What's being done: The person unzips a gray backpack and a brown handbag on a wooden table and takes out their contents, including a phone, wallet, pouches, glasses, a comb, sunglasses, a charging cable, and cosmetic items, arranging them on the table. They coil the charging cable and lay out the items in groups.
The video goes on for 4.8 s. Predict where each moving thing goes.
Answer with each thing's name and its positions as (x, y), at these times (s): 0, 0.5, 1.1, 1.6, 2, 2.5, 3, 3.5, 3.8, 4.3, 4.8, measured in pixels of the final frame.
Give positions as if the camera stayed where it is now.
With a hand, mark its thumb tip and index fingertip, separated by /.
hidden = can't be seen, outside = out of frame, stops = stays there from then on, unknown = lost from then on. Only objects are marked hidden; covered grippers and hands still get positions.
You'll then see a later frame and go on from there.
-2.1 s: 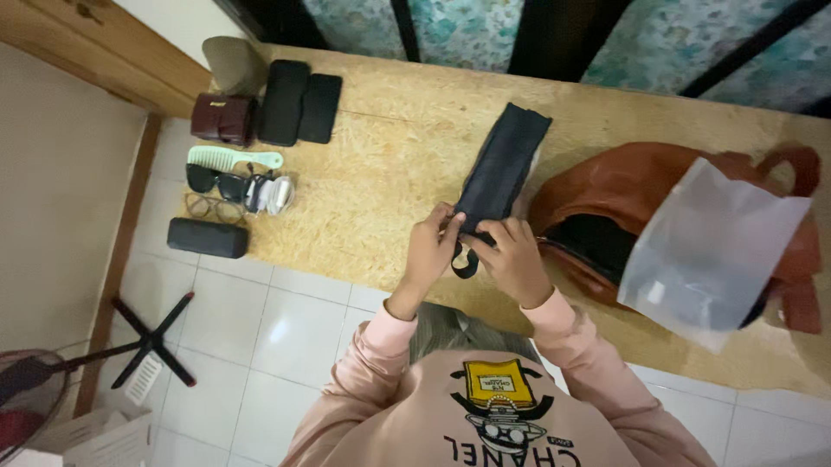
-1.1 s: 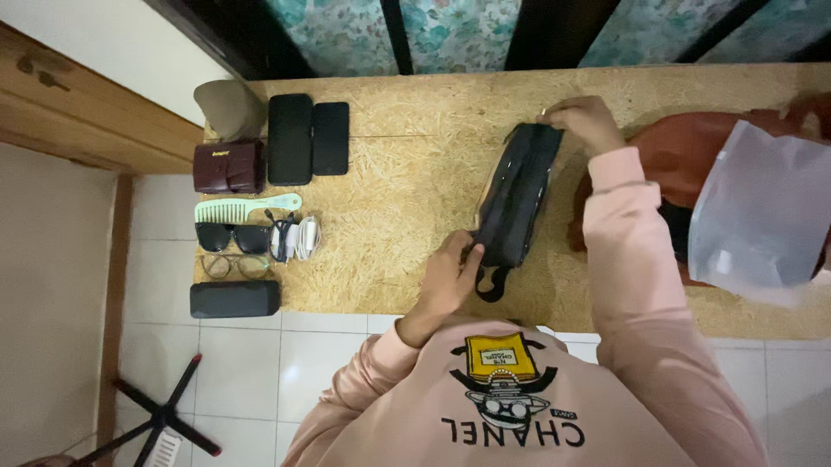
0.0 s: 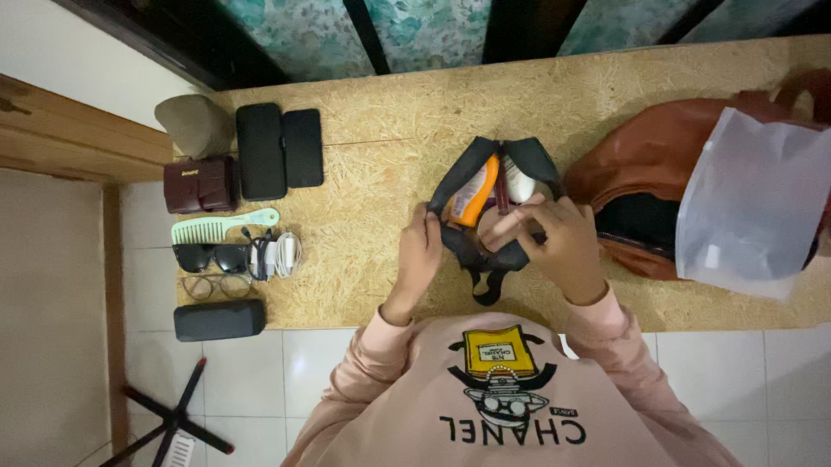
black zippered cosmetic pouch: (495, 205) (496, 203) (516, 190) (511, 187) (511, 187) (522, 194) (521, 196) (525, 195) (519, 195) (527, 176) (535, 182)
orange bottle: (473, 192) (473, 192) (511, 175) (476, 206) (316, 199) (291, 194) (279, 196) stops
white bottle with purple cap: (518, 182) (518, 182) (518, 182) (518, 182) (518, 182) (518, 182) (518, 182) (526, 168) (521, 175) (436, 215) (318, 297)
left hand: (431, 215)/(434, 211) (445, 211)/(451, 209) (480, 211)/(477, 204) (505, 243)/(474, 197) (339, 204)/(331, 186) (300, 201)/(290, 177) (270, 228)/(239, 207) (505, 249)/(514, 224) (498, 240)/(499, 207) (447, 234)/(436, 214) (312, 304)/(294, 292)
right hand: (519, 230)/(520, 214) (512, 210)/(518, 191) (499, 190)/(527, 159) (487, 244)/(503, 216) (500, 218)/(508, 204) (559, 187)/(565, 177) (520, 224)/(519, 209) (528, 181)/(547, 184) (540, 190)/(557, 181) (502, 235)/(505, 204) (574, 173)/(576, 168)

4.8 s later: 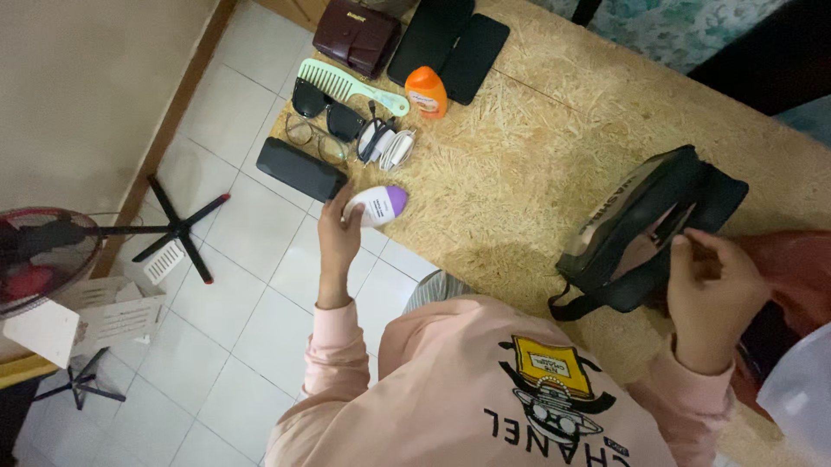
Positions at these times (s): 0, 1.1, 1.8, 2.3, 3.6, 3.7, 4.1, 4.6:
round pink compact: (636, 256) (624, 257) (584, 275) (437, 147) stops
slim pink cosmetic tube: hidden (650, 214) (650, 214) (650, 214) (664, 246) (651, 236) (499, 197) (416, 181)
left hand: (358, 206)/(350, 185) (434, 219)/(433, 194) (545, 272)/(562, 231) (433, 152)/(411, 150) (574, 256)/(577, 235) (582, 267)/(590, 244) (488, 231)/(491, 213) (407, 201)/(406, 183)
right hand: (683, 245)/(688, 241) (605, 270)/(623, 250) (565, 266)/(593, 243) (639, 247)/(648, 234) (640, 262)/(647, 264) (629, 275)/(644, 260) (609, 261)/(629, 240) (635, 255)/(647, 247)

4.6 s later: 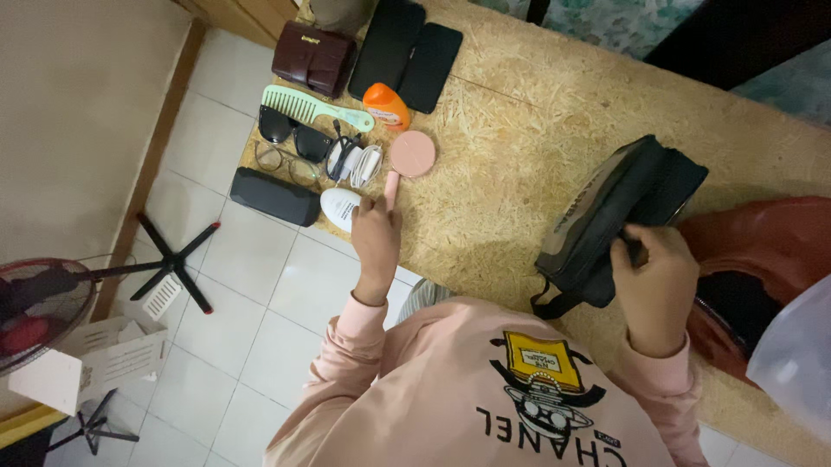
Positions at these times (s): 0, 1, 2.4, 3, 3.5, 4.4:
black zippered cosmetic pouch: (618, 221) (621, 219) (614, 217) (591, 218) (591, 188) (616, 219)
slim pink cosmetic tube: (391, 193) (375, 200) stops
dark mauve lip gloss tube: hidden hidden hidden (535, 221) (516, 211) (482, 192)
left hand: (391, 212)/(388, 194) (354, 230)/(344, 202) (436, 228)/(430, 207) (538, 259)/(538, 216) (537, 254)/(538, 214) (474, 217)/(471, 208)
right hand: (618, 240)/(629, 231) (614, 244)/(627, 234) (597, 257)/(601, 247) (579, 236)/(597, 232) (569, 188)/(574, 200) (594, 233)/(597, 225)

